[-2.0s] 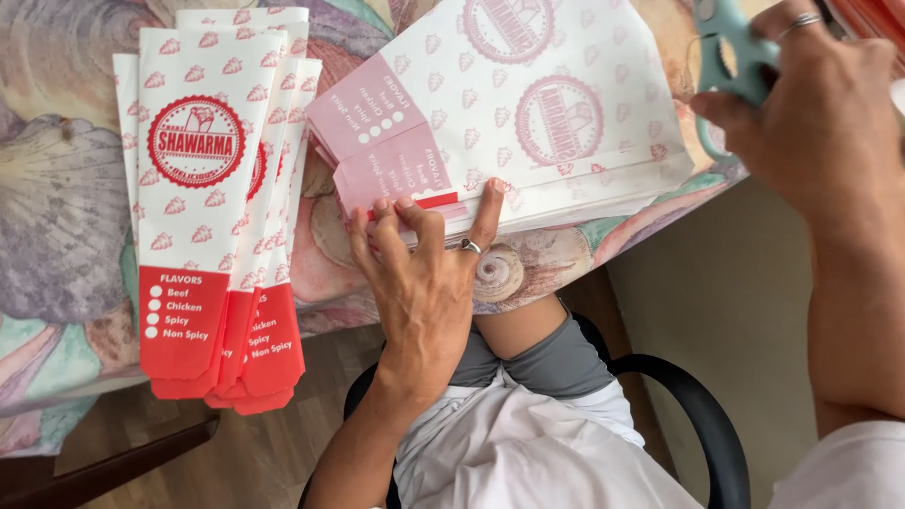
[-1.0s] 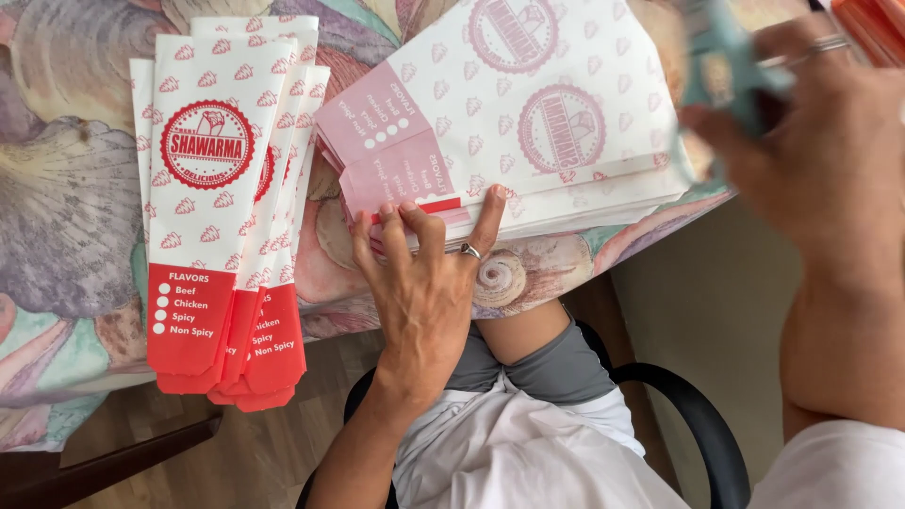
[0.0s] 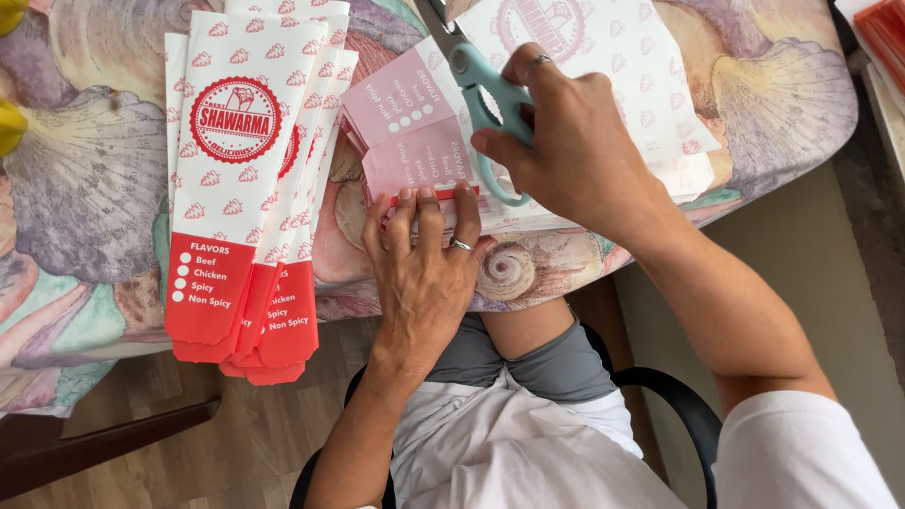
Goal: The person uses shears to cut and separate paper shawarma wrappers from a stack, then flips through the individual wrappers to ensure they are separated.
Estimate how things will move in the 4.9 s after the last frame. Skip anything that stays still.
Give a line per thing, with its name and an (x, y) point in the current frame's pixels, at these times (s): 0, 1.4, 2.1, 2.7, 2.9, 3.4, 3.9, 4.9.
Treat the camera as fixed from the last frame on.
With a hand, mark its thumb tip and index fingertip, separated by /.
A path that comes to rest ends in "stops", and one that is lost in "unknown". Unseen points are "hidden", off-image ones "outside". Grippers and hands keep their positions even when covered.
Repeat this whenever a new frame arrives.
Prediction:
teal-handled scissors: (474, 78) (775, 45) (520, 92) (456, 96) (441, 96) (445, 113) (482, 88) (426, 101)
red and white shawarma wrapper: (523, 113) (531, 113) (495, 114) (517, 91) (524, 85) (526, 119) (528, 117) (519, 122)
left hand: (496, 228)/(464, 191) (491, 226)/(502, 189) (483, 236)/(454, 198) (489, 240)/(453, 191) (492, 250)/(458, 189) (524, 197)/(446, 161) (477, 166)/(463, 94) (434, 162)/(414, 92)
right hand: (477, 138)/(512, 95) (763, 48)/(810, 45) (531, 148)/(547, 130) (462, 157)/(482, 131) (453, 150)/(475, 119) (554, 190)/(555, 190) stops

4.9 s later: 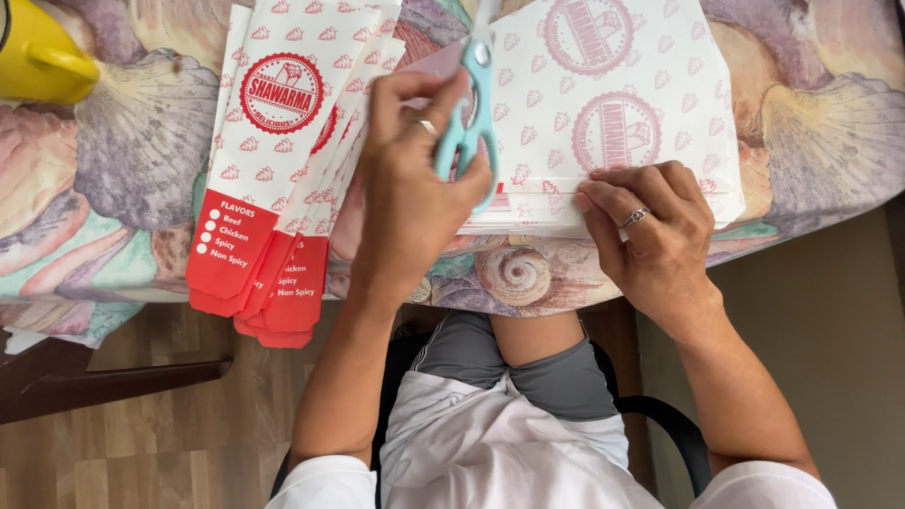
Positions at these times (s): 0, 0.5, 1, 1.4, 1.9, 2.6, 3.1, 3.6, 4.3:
teal-handled scissors: (477, 78) (355, 72) (210, 78) (150, 129) (176, 151) stops
red and white shawarma wrapper: (563, 113) (556, 104) (552, 106) (546, 104) (558, 107) (560, 92) (557, 99) (556, 100) (586, 119)
left hand: (474, 142)/(465, 70) (371, 138)/(338, 65) (251, 144)/(179, 69) (165, 178)/(123, 129) (381, 187)/(380, 186) (549, 239)/(533, 202) (577, 246)/(540, 172) (570, 251)/(538, 174) (562, 243)/(540, 171)
right hand: (587, 187)/(587, 189) (582, 186)/(583, 187) (577, 187)/(579, 186) (575, 189)/(575, 184) (580, 189)/(582, 188) (576, 165)/(579, 171) unknown

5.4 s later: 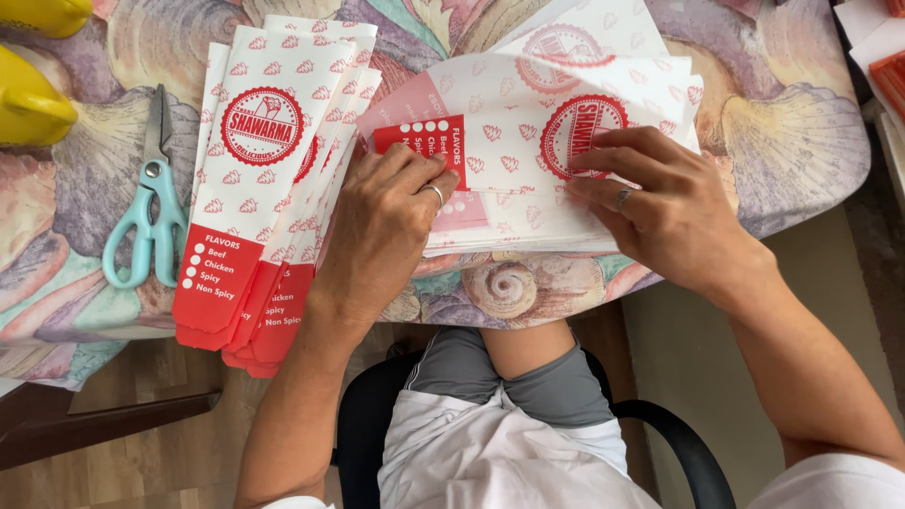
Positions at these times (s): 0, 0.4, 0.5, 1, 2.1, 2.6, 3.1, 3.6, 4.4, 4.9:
teal-handled scissors: (154, 187) (154, 187) (154, 187) (154, 187) (154, 187) (154, 187) (154, 187) (154, 187) (154, 187) (163, 236)
red and white shawarma wrapper: (534, 141) (532, 143) (532, 143) (530, 146) (538, 160) (539, 161) (536, 165) (541, 172) (562, 205) (572, 182)
left hand: (445, 208)/(450, 178) (440, 183)/(449, 175) (439, 182)/(449, 178) (435, 170)/(439, 185) (443, 190)/(453, 188) (437, 185)/(455, 187) (472, 198)/(467, 213) (546, 272)/(527, 198) (498, 249)/(539, 226) (484, 261)/(534, 236)
right hand: (579, 187)/(572, 186) (603, 190)/(602, 192) (605, 189)/(604, 190) (623, 178)/(625, 199) (636, 203)/(631, 207) (634, 205)/(633, 207) (649, 215)/(609, 206) (610, 252)/(593, 201) (300, 166)/(301, 158) (150, 216)/(141, 211)

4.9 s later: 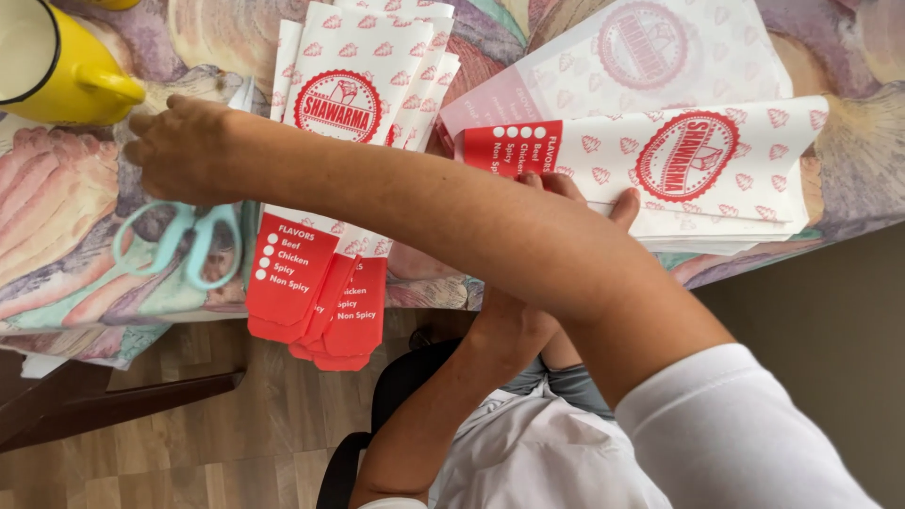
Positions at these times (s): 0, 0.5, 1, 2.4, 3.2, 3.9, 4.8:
teal-handled scissors: (201, 209) (606, 97) (638, 133) (886, 102) (607, 80) (520, 75) (579, 95)
red and white shawarma wrapper: (636, 163) (613, 175) (619, 172) (616, 167) (614, 168) (608, 169) (603, 169)
left hand: (535, 244)/(591, 219) (558, 234)/(621, 203) (572, 232)/(634, 198) (590, 249)/(632, 198) (555, 233)/(620, 199) stops
right hand: (187, 189)/(176, 183) (613, 132)/(645, 114) (646, 159)/(664, 159) (849, 142)/(886, 148) (616, 101)/(602, 80) (528, 95)/(534, 81) (595, 115)/(581, 95)

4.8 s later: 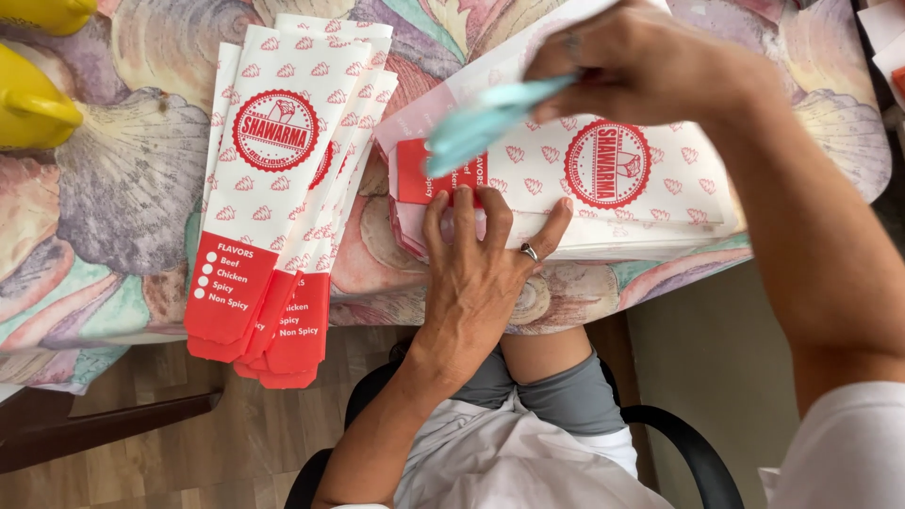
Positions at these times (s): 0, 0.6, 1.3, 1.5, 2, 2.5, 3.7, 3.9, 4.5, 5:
teal-handled scissors: (523, 99) (629, 86) (777, 67) stops
red and white shawarma wrapper: (554, 170) (558, 169) (556, 171) (553, 171) (559, 156) (563, 154) (564, 152) (560, 151) (319, 125) (256, 219)
stack of unfolded shawarma wrappers: (502, 71) (502, 71) (502, 71) (502, 71) (502, 71) (502, 71) (502, 71) (502, 71) (502, 71) (576, 161)
left hand: (516, 229)/(564, 198) (537, 241)/(564, 201) (542, 264)/(565, 206) (556, 263)/(564, 202) (482, 202)/(497, 227) (486, 192)/(492, 223) (473, 195)/(492, 228) (486, 187)/(496, 221) (225, 117)/(230, 114) (351, 192)/(354, 182)

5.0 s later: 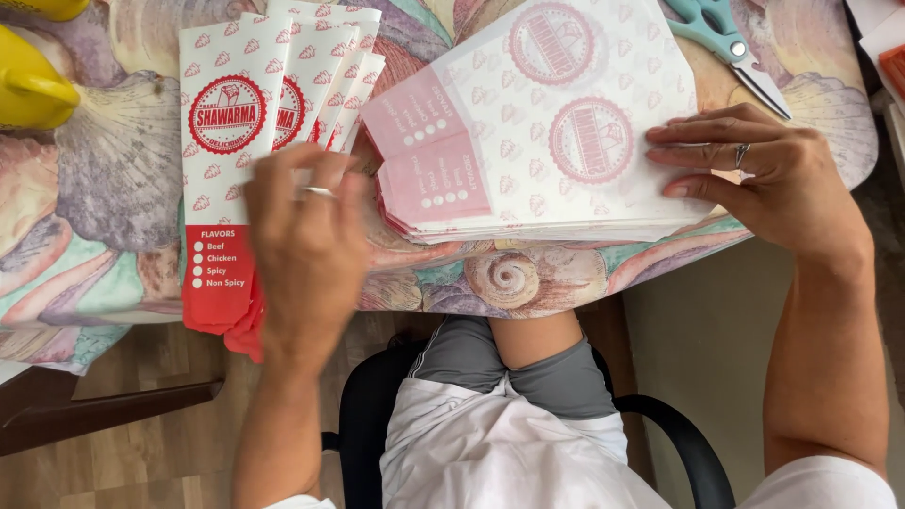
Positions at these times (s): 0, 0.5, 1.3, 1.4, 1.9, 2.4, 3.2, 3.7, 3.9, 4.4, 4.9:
stack of unfolded shawarma wrappers: (537, 130) (536, 130) (532, 142) (531, 142) (522, 154) (514, 156) (524, 162) (524, 158) (525, 160) stops
left hand: (335, 171)/(337, 161) (538, 239)/(517, 203) (501, 217)/(495, 213) (499, 219)/(491, 213) (498, 242)/(491, 220) (490, 247)/(488, 235) (495, 238)/(491, 229) (501, 268)/(491, 237) (491, 248)/(490, 242) (488, 242)/(490, 230) (486, 241)/(485, 227)
right hand: (668, 187)/(654, 156) (658, 205)/(648, 173) (689, 228)/(707, 212) (680, 226)/(685, 214) (646, 227)/(645, 206) (638, 191)/(642, 184) (661, 241)/(659, 217) (652, 202)/(660, 200) (667, 204)/(676, 200) (651, 240)/(650, 224) (670, 267)/(682, 252)

